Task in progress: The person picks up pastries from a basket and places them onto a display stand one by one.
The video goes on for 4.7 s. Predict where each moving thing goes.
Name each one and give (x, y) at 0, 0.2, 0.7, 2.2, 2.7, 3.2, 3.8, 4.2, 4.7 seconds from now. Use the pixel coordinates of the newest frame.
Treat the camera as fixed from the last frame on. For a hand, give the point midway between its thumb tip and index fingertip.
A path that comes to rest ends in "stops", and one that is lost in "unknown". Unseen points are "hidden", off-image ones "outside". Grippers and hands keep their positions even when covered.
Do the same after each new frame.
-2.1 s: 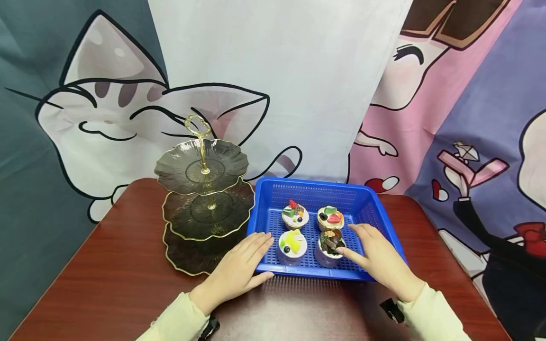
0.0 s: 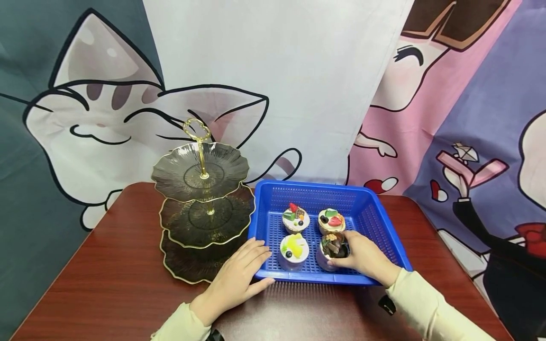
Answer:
chocolate-topped round cake: (333, 251) (333, 252) (333, 251) (337, 245) (337, 240) (333, 235) (326, 226) (321, 221) (313, 211)
right hand: (333, 251) (333, 252) (334, 252) (339, 245) (337, 241) (334, 235) (325, 226) (322, 219) (315, 210)

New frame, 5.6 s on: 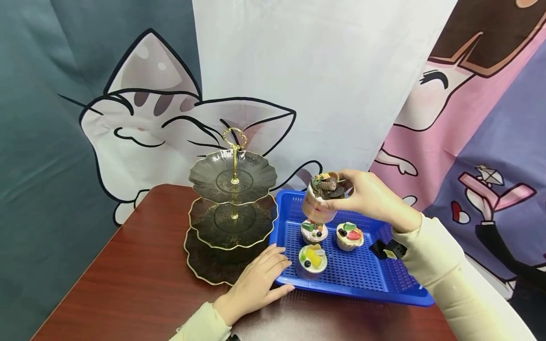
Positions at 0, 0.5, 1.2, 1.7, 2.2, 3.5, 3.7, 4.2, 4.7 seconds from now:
chocolate-topped round cake: (323, 197) (312, 180) (296, 161) (282, 155) (265, 151) (243, 153) stops
right hand: (326, 195) (314, 178) (297, 156) (284, 154) (262, 150) (241, 149) stops

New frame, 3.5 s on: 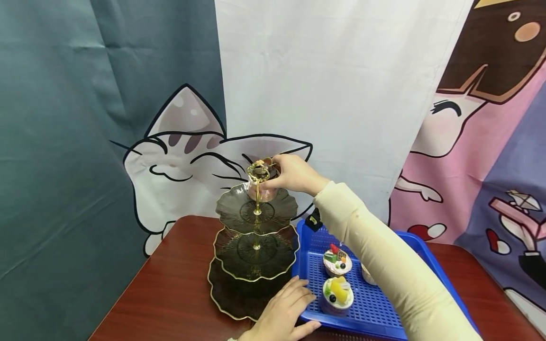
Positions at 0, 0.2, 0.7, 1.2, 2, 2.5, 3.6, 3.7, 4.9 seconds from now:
right hand: (262, 177) (261, 179) (261, 181) (263, 178) (271, 174) (289, 180) (306, 205) (307, 206) (326, 243)

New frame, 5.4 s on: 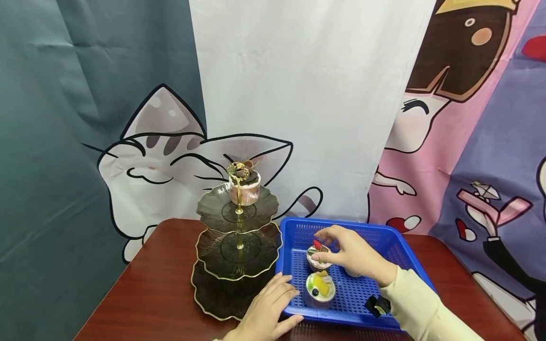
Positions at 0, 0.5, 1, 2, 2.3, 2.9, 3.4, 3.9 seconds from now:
right hand: (313, 249) (317, 259) (322, 265) (323, 285) (322, 286) stops

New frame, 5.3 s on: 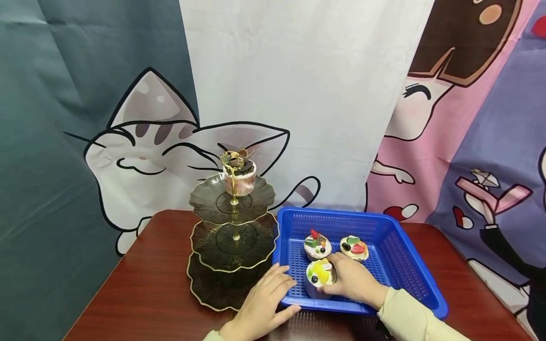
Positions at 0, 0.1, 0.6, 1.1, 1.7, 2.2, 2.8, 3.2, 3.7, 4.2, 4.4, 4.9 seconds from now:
yellow fruit-topped round cake: (320, 278) (321, 278) (323, 276) (325, 273) (327, 271) (328, 263) (325, 253) (319, 245) (314, 237) (311, 229) (310, 226) (306, 216)
right hand: (322, 278) (323, 277) (325, 274) (328, 269) (330, 268) (330, 261) (327, 250) (321, 243) (316, 236) (314, 228) (313, 226) (310, 214)

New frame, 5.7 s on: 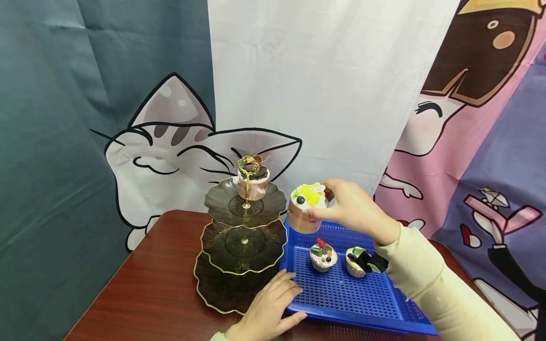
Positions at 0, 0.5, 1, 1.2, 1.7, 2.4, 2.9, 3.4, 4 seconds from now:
yellow fruit-topped round cake: (307, 207) (301, 199) (293, 195) (288, 193) (274, 192) (268, 196) (263, 197) (255, 200) (256, 201)
right hand: (310, 205) (304, 198) (297, 194) (292, 193) (279, 192) (271, 196) (266, 197) (258, 199) (257, 199)

